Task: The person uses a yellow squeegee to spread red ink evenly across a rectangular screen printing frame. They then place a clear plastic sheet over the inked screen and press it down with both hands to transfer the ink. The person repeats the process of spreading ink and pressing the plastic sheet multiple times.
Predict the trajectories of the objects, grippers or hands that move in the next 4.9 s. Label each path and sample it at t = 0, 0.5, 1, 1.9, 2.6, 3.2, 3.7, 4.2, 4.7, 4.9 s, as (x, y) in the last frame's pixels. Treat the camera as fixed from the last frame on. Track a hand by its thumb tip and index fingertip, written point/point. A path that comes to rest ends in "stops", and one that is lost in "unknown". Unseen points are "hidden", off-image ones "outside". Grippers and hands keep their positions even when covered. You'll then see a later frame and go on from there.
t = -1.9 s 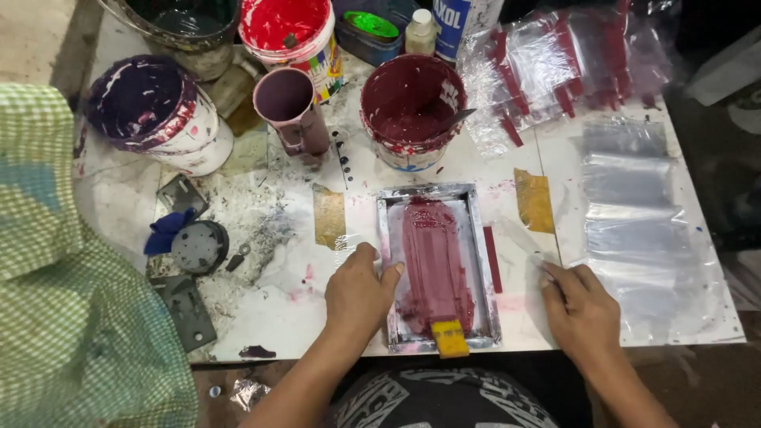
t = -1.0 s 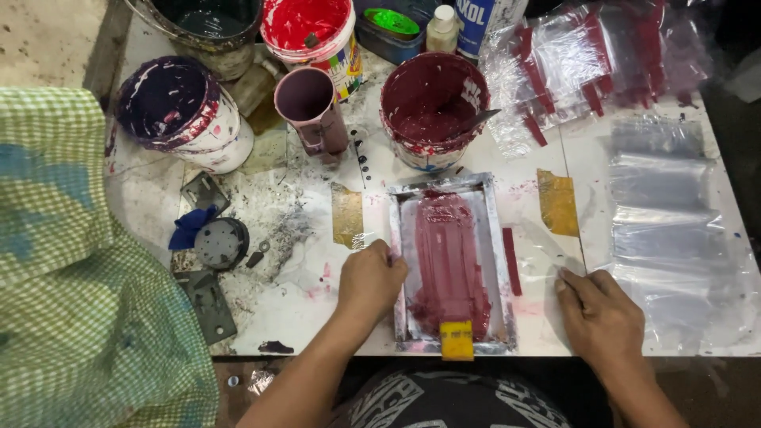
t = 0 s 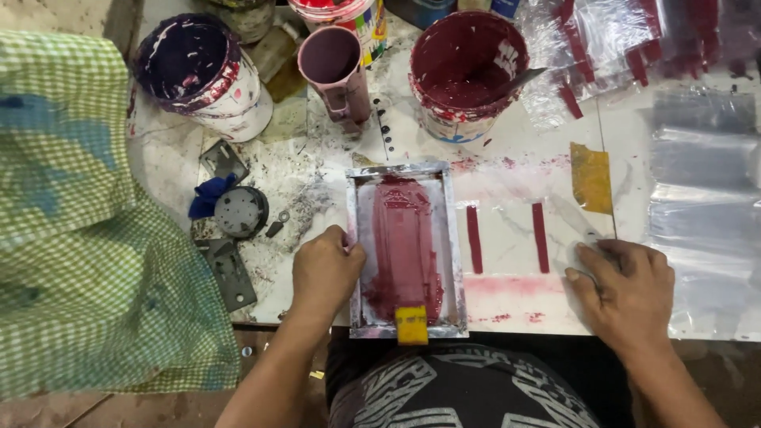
metal screen printing frame: (405, 250) (409, 249) (417, 250) stops
yellow squeegee: (411, 325) (414, 323) (423, 323) stops
left hand: (353, 249)/(347, 255) (359, 247)/(348, 253) (368, 246)/(359, 255) stops
right hand: (575, 270)/(579, 251) (583, 269)/(589, 249) (599, 274)/(601, 256) (488, 348)/(485, 319) (486, 344)/(483, 316) stops

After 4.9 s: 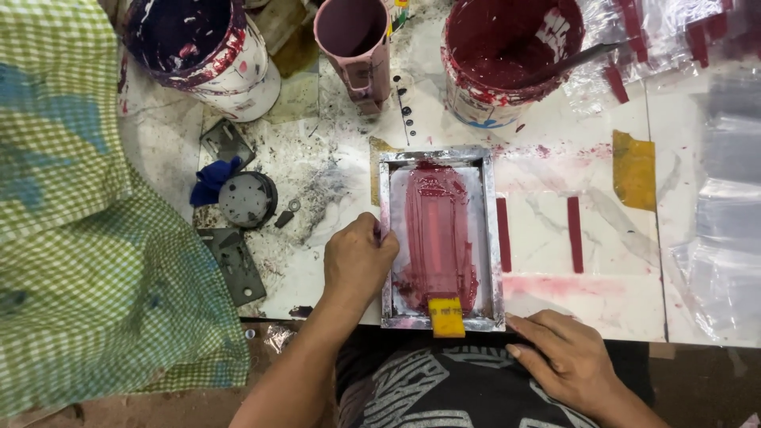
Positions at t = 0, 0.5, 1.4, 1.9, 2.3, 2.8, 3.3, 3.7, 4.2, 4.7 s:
yellow squeegee: (446, 317) (446, 316) (448, 315) (446, 315) (446, 315) (437, 305) (431, 172) (420, 180) (449, 239) (433, 180)
left hand: (389, 236)/(379, 246) (391, 235)/(376, 246) (398, 242)/(386, 219) (420, 318)/(383, 237) (419, 326)/(385, 240) (423, 333)/(392, 252) (423, 330)/(393, 255) (418, 332)/(390, 255) stops
right hand: (511, 346)/(511, 317) (514, 345)/(513, 317) (508, 344)/(504, 314) (502, 345)/(500, 316) (474, 342)/(478, 301) (448, 310)/(446, 305) (436, 175)/(440, 172) (419, 188)/(425, 188) (466, 251)/(466, 242) (434, 182)/(438, 176)

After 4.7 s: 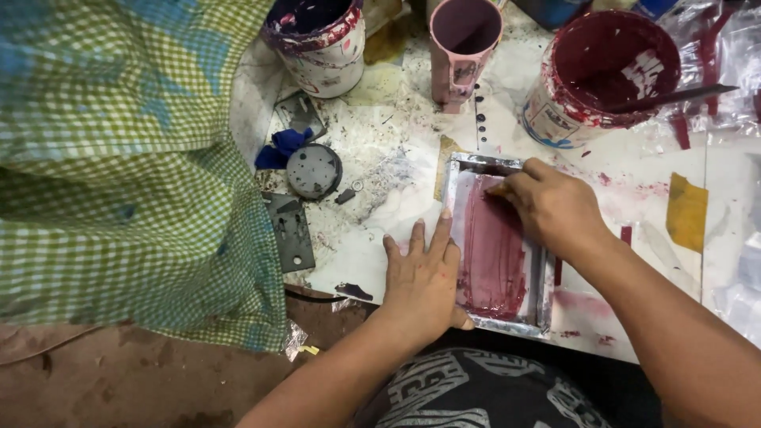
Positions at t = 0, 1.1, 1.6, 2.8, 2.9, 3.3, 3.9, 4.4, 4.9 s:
yellow squeegee: (498, 189) (500, 179) (493, 254) (493, 254) (491, 284) (496, 189) (499, 170) (491, 302) (495, 188)
left hand: (467, 328)/(450, 251) (490, 331)/(450, 252) (497, 327)/(453, 258) (490, 334)/(451, 251) (493, 329)/(454, 264) (492, 331)/(451, 249) (491, 329)/(449, 247) (495, 326)/(452, 259) (492, 331)/(450, 248)
right hand: (501, 191)/(506, 185) (503, 186)/(509, 182) (512, 245)/(506, 251) (510, 276)/(504, 268) (517, 301)/(502, 288) (500, 195)/(504, 192) (504, 172)/(508, 169) (510, 323)/(492, 307) (501, 192)/(505, 187)

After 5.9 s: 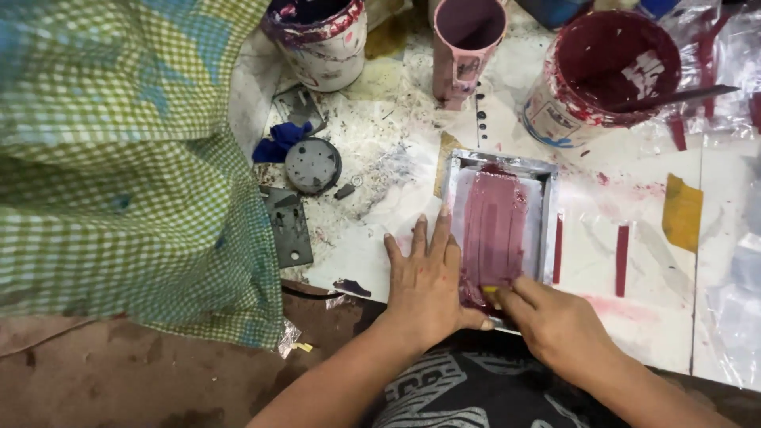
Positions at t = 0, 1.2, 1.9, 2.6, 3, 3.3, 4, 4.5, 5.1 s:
yellow squeegee: (491, 292) (501, 167) (480, 229) (497, 185) (498, 168) (492, 205) (488, 303) (504, 260) (483, 298)
left hand: (492, 326)/(452, 258) (493, 329)/(450, 244) (484, 327)/(449, 246) (483, 331)/(449, 247) (483, 330)/(449, 246) (481, 329)/(448, 244) (484, 334)/(449, 251) (478, 331)/(449, 245) (476, 325)/(450, 242)
right hand: (517, 308)/(497, 291) (509, 171)/(511, 168) (489, 238)/(488, 235) (501, 192)/(503, 186) (503, 170)/(505, 168) (502, 221)/(499, 213) (510, 316)/(499, 312) (507, 266)/(502, 253) (505, 320)/(499, 315)

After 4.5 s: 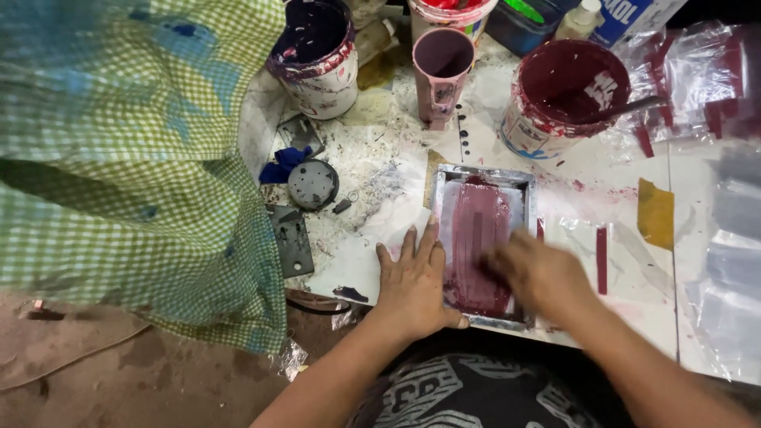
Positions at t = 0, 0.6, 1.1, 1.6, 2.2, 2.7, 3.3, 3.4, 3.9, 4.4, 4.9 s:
yellow squeegee: (490, 263) (473, 301) (484, 201) (477, 308) (477, 313) stops
left hand: (466, 327)/(437, 250) (463, 322)/(437, 247) (465, 326)/(437, 249) (468, 323)/(437, 250) (462, 296)/(437, 243) (452, 254)/(434, 234) (449, 235)/(429, 240) (447, 236)/(428, 243) stops
right hand: (491, 267)/(487, 256) (493, 318)/(489, 315) (488, 205)/(493, 198) (492, 323)/(479, 308) (478, 337)/(482, 308) (649, 319)/(646, 319) (649, 301)/(657, 286) (647, 302)/(654, 287) (646, 299)/(656, 287) stops

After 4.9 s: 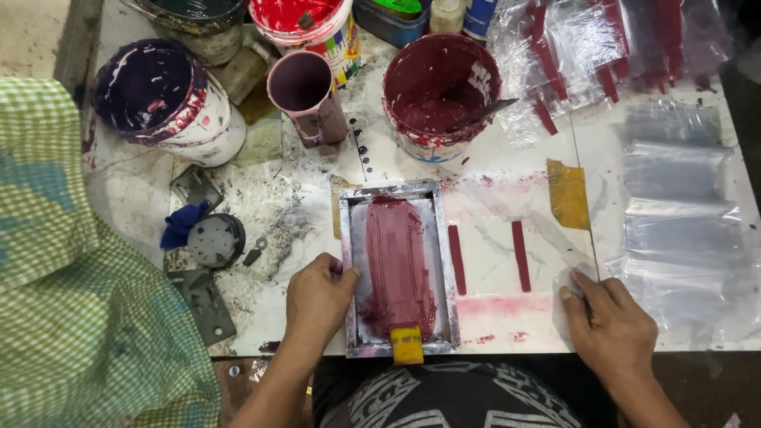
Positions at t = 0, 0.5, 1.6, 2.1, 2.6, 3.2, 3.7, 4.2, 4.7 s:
metal screen printing frame: (398, 269) (398, 269) (277, 256) (253, 248) (249, 240) (239, 247) stops
yellow squeegee: (407, 345) (408, 345) (291, 336) (255, 322) (245, 311) (239, 317) stops
left hand: (355, 268)/(342, 280) (352, 271)/(341, 286) (226, 263)/(218, 279) (200, 251)/(188, 257) (191, 241)/(188, 242) (227, 225)/(196, 213) (367, 255)/(351, 248) (360, 254)/(355, 255) (363, 259)/(361, 265)
right hand: (570, 286)/(576, 274) (569, 287)/(575, 274) (574, 286)/(579, 272) (576, 290)/(591, 263) (579, 284)/(592, 260) (593, 288)/(600, 274) (585, 259)/(591, 247) (588, 253)/(590, 257) (604, 255)/(605, 253)

